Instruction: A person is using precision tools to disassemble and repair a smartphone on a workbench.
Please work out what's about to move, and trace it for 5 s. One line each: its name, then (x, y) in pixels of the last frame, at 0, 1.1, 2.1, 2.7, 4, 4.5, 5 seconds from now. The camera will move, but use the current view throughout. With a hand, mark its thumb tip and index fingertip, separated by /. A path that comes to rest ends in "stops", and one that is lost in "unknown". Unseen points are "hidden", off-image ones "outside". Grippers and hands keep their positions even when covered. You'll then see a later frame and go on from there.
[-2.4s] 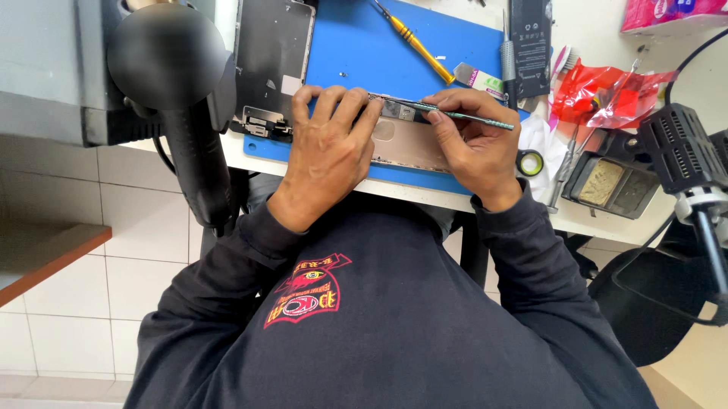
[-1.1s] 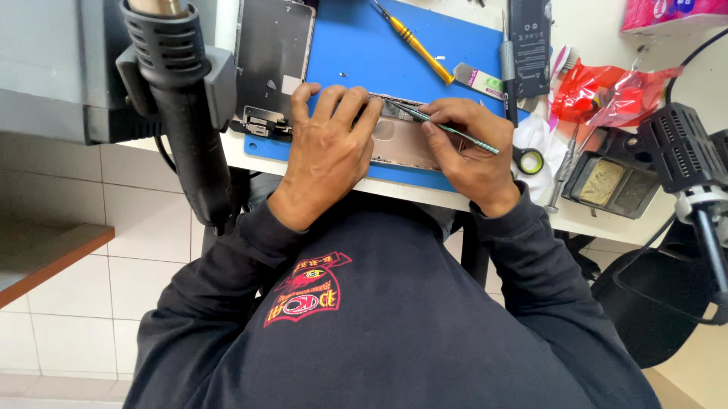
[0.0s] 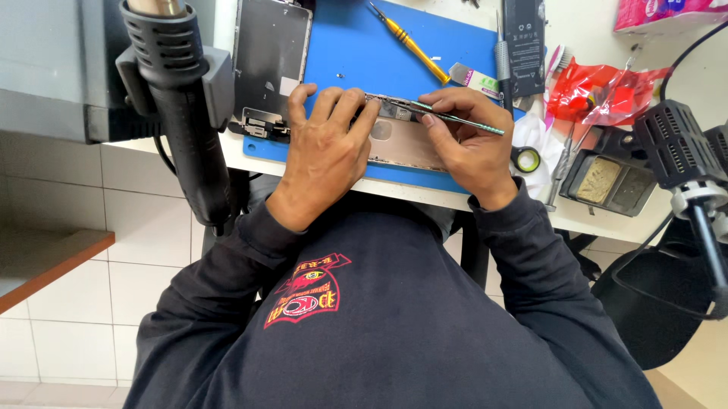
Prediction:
teal metal tweezers: (441, 115) (458, 114) (478, 109) (441, 115) (394, 76) stops
left hand: (354, 127)/(376, 105) (355, 128)/(377, 106) (351, 127)/(371, 96) (349, 125)/(368, 103) (328, 125)/(348, 85) (330, 116)/(348, 84) (347, 113)/(363, 94)
right hand: (426, 115)/(439, 111) (434, 111)/(449, 106) (456, 105)/(470, 92) (421, 113)/(432, 108) (410, 89)/(410, 74) (426, 102)/(417, 80) (411, 136)/(408, 120)

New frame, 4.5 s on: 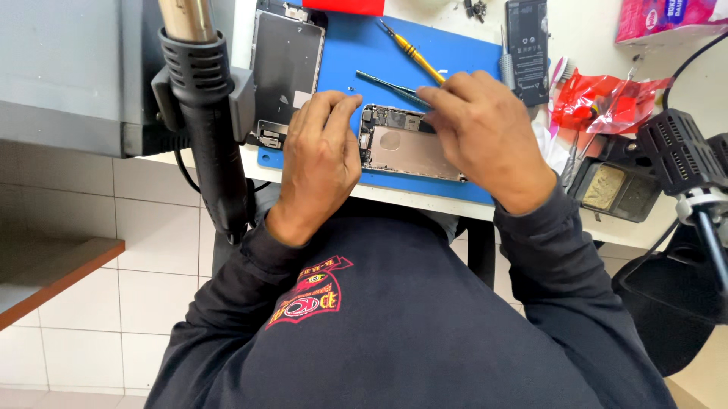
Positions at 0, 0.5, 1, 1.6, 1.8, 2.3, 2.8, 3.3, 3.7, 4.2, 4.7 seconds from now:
yellow precision screwdriver: (419, 59) (419, 59) (419, 59) (419, 59) (419, 59) (419, 59) (419, 59) (419, 59) (419, 59) (419, 62) (424, 94)
left hand: (341, 128)/(359, 97) (358, 125)/(373, 107) (356, 149)/(368, 137) (358, 144)/(367, 136) (356, 145)/(366, 135) (342, 136)/(356, 124) (350, 143)/(354, 150) (352, 148)/(361, 140) (348, 143)/(364, 141) (358, 140)/(370, 118) (376, 90)/(381, 63)
right hand: (433, 113)/(424, 93) (419, 146)/(417, 131) (404, 141)/(403, 131) (408, 142)/(405, 127) (427, 130)/(427, 116) (452, 106)/(450, 88) (465, 102)/(466, 83) (435, 107)/(441, 89) (449, 97)/(451, 83) (427, 77)/(438, 79) (446, 104)/(454, 105)

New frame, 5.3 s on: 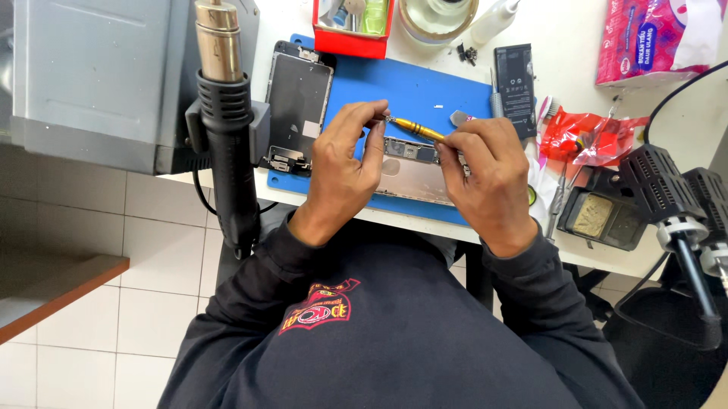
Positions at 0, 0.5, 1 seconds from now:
left hand: (380, 123)/(389, 103) (387, 123)/(388, 116) (379, 111)/(385, 120)

